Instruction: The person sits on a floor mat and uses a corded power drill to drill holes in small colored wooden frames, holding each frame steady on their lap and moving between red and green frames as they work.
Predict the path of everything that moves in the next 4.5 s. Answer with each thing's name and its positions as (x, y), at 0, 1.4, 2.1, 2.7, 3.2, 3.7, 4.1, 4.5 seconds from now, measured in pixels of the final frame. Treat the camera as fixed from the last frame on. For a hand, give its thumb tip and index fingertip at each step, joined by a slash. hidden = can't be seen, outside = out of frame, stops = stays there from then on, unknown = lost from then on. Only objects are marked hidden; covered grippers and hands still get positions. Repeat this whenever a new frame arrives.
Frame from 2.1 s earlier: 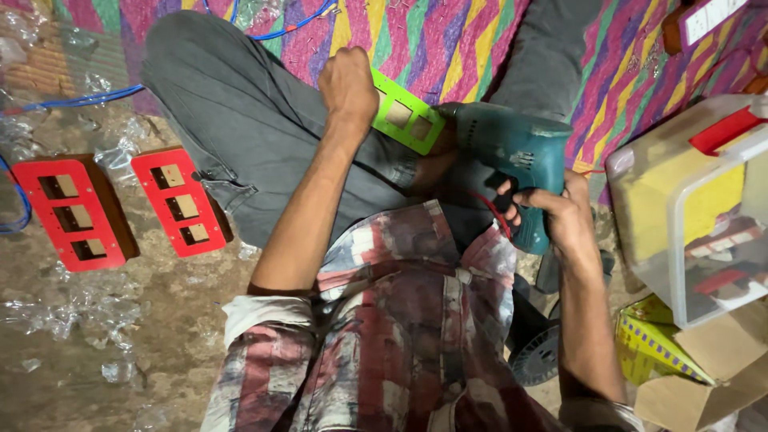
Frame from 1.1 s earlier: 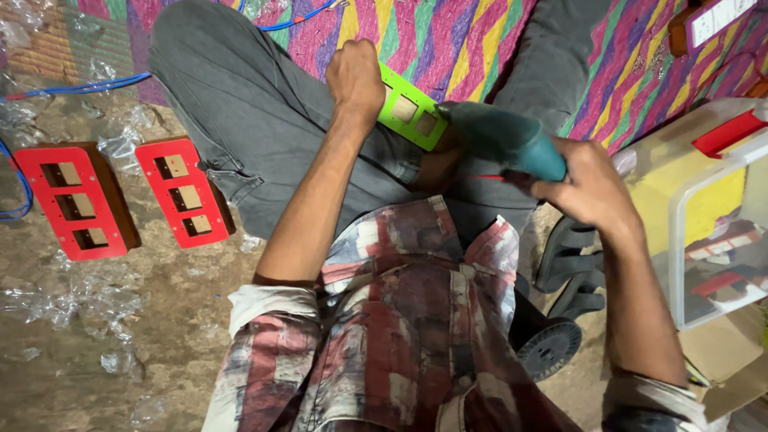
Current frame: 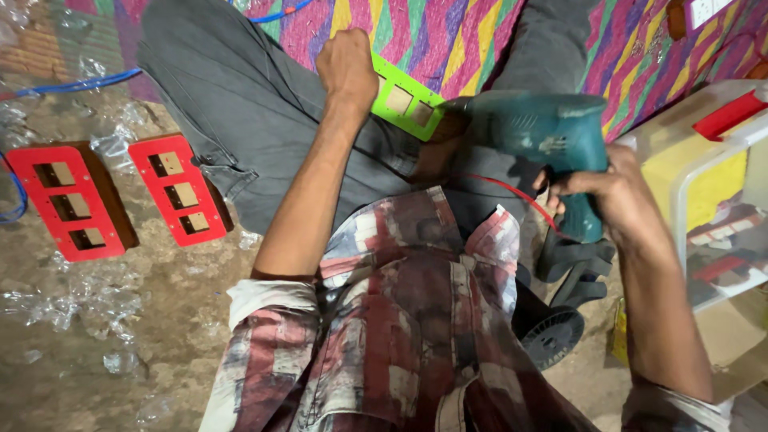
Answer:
teal corded power drill: (546, 142) (496, 167) (492, 167) (493, 167) (490, 172) (489, 169) (490, 167) (496, 163)
right hand: (569, 186)/(551, 174) (516, 213)/(499, 202) (509, 213)/(493, 201) (510, 214)/(492, 203) (502, 223)/(490, 206) (503, 220)/(489, 206) (503, 215)/(496, 209) (510, 214)/(496, 203)

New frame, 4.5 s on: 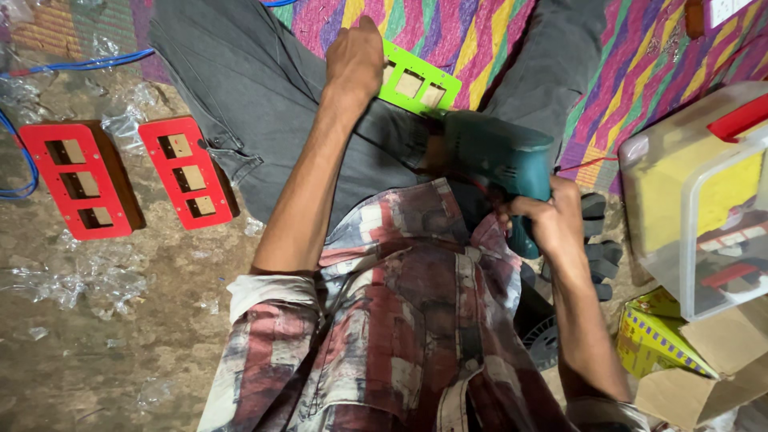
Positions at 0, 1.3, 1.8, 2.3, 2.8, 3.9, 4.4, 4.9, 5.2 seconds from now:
teal corded power drill: (504, 157) (558, 140) (506, 83) (497, 85) (483, 80) (518, 71) (527, 82) stops
green three-slot frame: (409, 82) (397, 40) (374, 2) outside outside outside outside outside outside
left hand: (377, 55)/(366, 34) (398, 15)/(369, 9) (391, 51)/(394, 44) (404, 47)/(409, 34) (390, 45)/(395, 33) outside (379, 22)/outside (382, 28)/(387, 11) (379, 39)/(384, 24)
right hand: (517, 209)/(502, 197) (552, 194)/(542, 169) (501, 125)/(514, 125) (488, 128)/(499, 116) (474, 127)/(485, 120) (510, 105)/(501, 96) (520, 113)/(513, 99) (522, 120)/(510, 113) (522, 120)/(511, 113)

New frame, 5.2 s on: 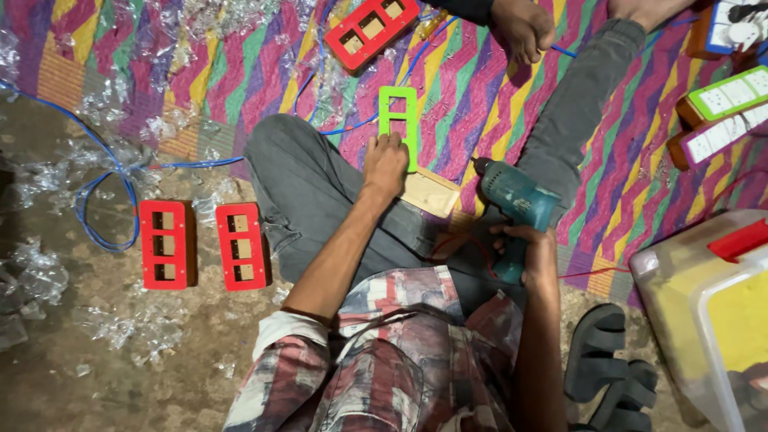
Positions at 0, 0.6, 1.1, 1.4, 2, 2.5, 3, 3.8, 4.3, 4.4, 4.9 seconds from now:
green three-slot frame: (397, 130) (418, 103) (407, 122) (403, 128) (433, 106) (421, 104) (420, 102) (394, 120) (400, 86) (401, 87) (397, 93)
left hand: (398, 161)/(403, 151) (404, 155)/(412, 139) (401, 162)/(406, 151) (397, 166)/(402, 155) (411, 153)/(419, 142) (431, 158)/(425, 131) (435, 144)/(417, 124) (406, 164)/(401, 138) (399, 138)/(407, 100) (399, 140)/(408, 101) (407, 144)/(406, 97)

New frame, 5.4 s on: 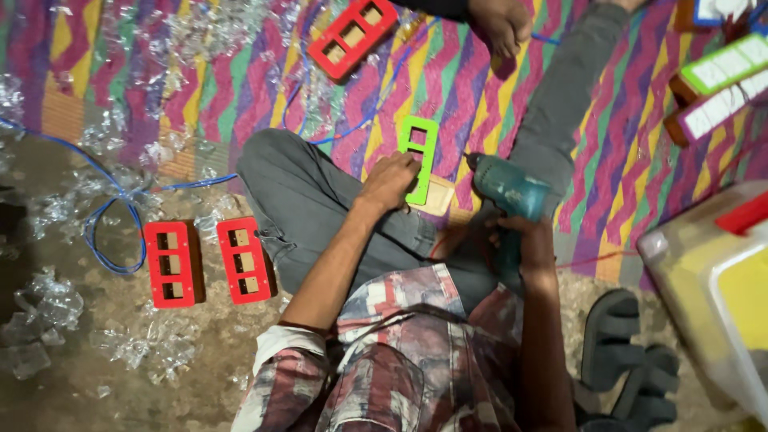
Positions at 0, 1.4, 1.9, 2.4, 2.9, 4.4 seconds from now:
green three-slot frame: (415, 160) (409, 170) (408, 169) (414, 172) (413, 167) (414, 186)
left hand: (408, 199)/(420, 163) (402, 184)/(391, 159) (401, 182)/(391, 157) (409, 193)/(393, 160) (410, 182)/(385, 163) (407, 202)/(416, 168)

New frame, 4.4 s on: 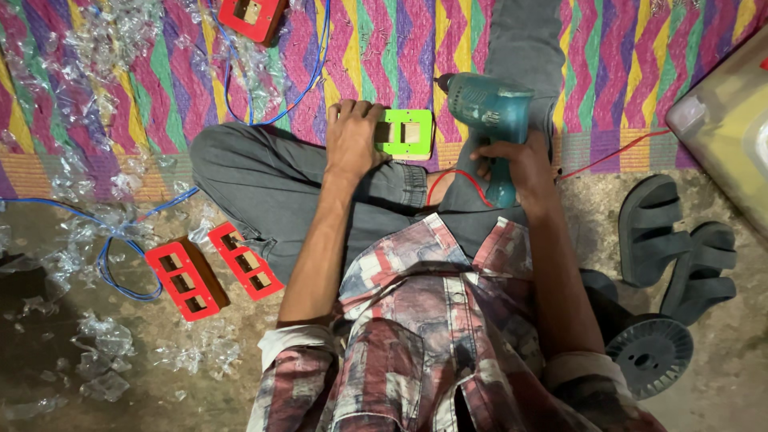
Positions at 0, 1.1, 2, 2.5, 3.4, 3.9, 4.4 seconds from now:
teal corded power drill: (491, 112) (489, 111) (491, 116) (485, 117) (497, 107) (499, 102) (498, 87)
green three-slot frame: (386, 132) (389, 135) (433, 46) outside hidden hidden hidden
light wooden box base: (390, 137) (392, 139) (430, 57) outside hidden hidden hidden
left hand: (385, 151)/(381, 111) (384, 136)/(386, 116) (430, 85)/(415, 25) outside outside (238, 214)/(207, 216) (229, 276)/(185, 287)
right hand: (487, 146)/(486, 143) (484, 148)/(478, 147) (482, 149)/(477, 149) (477, 147)/(482, 146) (487, 138)/(482, 136) (509, 125)/(479, 142) (500, 117)/(487, 108)

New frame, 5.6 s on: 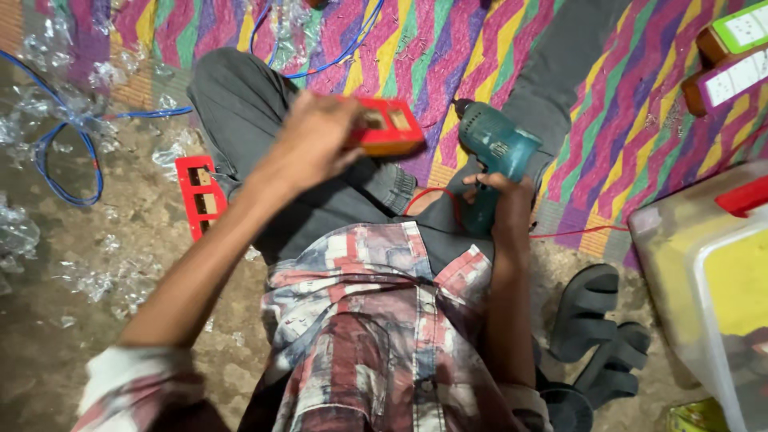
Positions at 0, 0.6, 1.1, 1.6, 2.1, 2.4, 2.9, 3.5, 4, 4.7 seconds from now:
teal corded power drill: (496, 148) (494, 146) (494, 146) (496, 146) (460, 175) (459, 185) stops
red three-slot framed box: (370, 127) (377, 125) (394, 79) (401, 108) (401, 110) (396, 120) stops
left hand: (356, 154)/(353, 122) (357, 134)/(364, 107) (373, 97)/(374, 82) (381, 143)/(385, 120) (388, 115)/(393, 91) (393, 114)/(399, 99) (399, 117)/(405, 100) stops
right hand: (487, 176)/(481, 170) (482, 177)/(478, 171) (485, 176)/(477, 172) (484, 180)/(479, 170) (459, 219)/(454, 204) (456, 227)/(453, 208) (458, 230)/(454, 212) (459, 237)/(454, 221) stops

